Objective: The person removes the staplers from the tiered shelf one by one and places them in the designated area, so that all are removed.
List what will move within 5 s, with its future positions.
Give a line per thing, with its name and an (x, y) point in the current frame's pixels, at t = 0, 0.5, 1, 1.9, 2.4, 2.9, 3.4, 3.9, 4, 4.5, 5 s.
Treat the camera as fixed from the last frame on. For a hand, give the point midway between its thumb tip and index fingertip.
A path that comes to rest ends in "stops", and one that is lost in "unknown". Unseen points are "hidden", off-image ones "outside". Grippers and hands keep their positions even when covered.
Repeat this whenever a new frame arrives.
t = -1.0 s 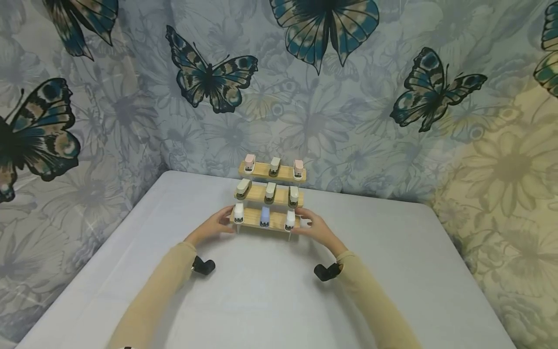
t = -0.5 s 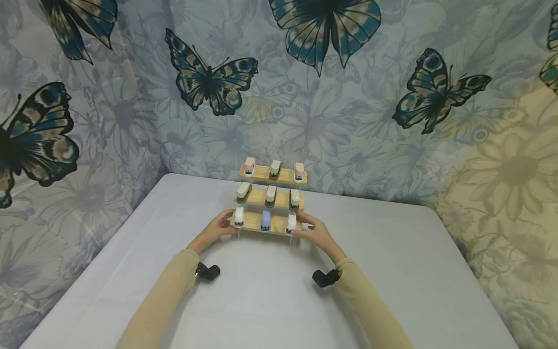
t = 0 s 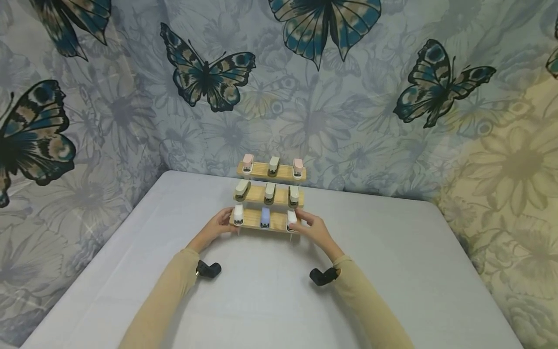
white mini stapler: (292, 220) (292, 223) (297, 223) (312, 224) (317, 229) stops
right hand: (300, 217) (299, 221) (305, 222) (320, 225) (325, 229) (325, 230) (326, 231) (327, 232) (327, 232) (329, 231) (328, 215)

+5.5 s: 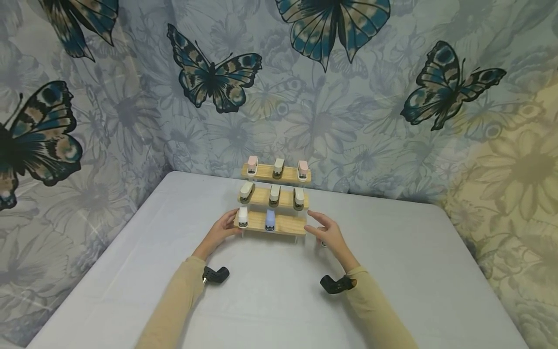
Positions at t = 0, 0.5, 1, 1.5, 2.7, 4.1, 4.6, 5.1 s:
blue mini stapler: (270, 220) (270, 220) (270, 220) (270, 220) (271, 220) (288, 226) (300, 227) (315, 226)
right hand: (316, 221) (305, 222) (292, 223) (281, 219) (279, 218) (297, 225) (308, 226) (325, 225)

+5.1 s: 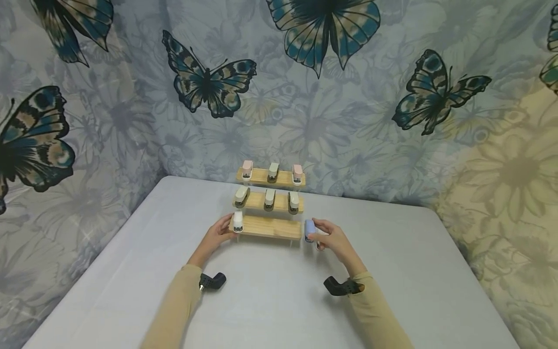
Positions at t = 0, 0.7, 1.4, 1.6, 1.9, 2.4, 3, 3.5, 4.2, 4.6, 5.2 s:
blue mini stapler: (310, 230) (336, 233) (345, 241) stops
right hand: (320, 228) (348, 232) (355, 238) (354, 238) (354, 238) (355, 239) (355, 239) (356, 227) (327, 229) (314, 231) (294, 227)

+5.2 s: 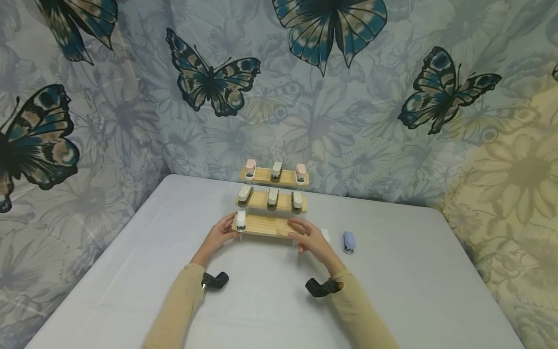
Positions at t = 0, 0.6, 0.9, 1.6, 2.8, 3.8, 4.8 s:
white mini stapler: (241, 220) (241, 220) (241, 220) (241, 220) (241, 219) hidden (291, 232)
right hand: (298, 227) (282, 227) (274, 228) (254, 220) (250, 216) unknown

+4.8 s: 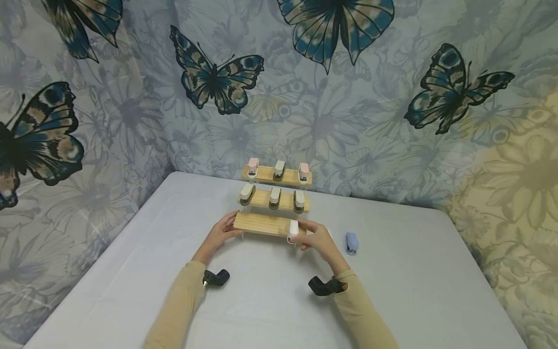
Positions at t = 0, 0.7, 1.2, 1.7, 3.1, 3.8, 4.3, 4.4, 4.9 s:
white mini stapler: (293, 231) (321, 231) (351, 232) (370, 240) (377, 248) stops
right hand: (303, 230) (332, 231) (363, 231) (380, 237) (386, 246) (386, 246) (386, 241) (386, 235) (367, 215)

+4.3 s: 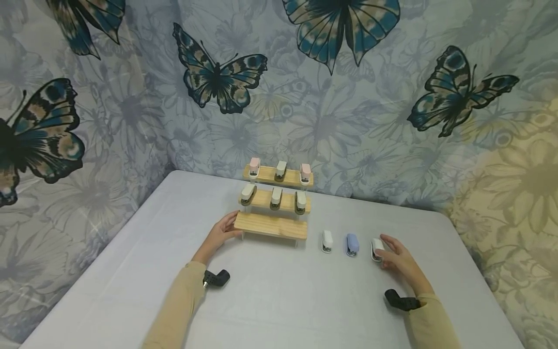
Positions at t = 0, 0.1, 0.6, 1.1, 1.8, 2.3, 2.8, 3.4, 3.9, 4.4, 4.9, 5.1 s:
right hand: (388, 243) (388, 237) (369, 217) (343, 211) (319, 206) (315, 204) (313, 200) (313, 196) (311, 198) (310, 201) stops

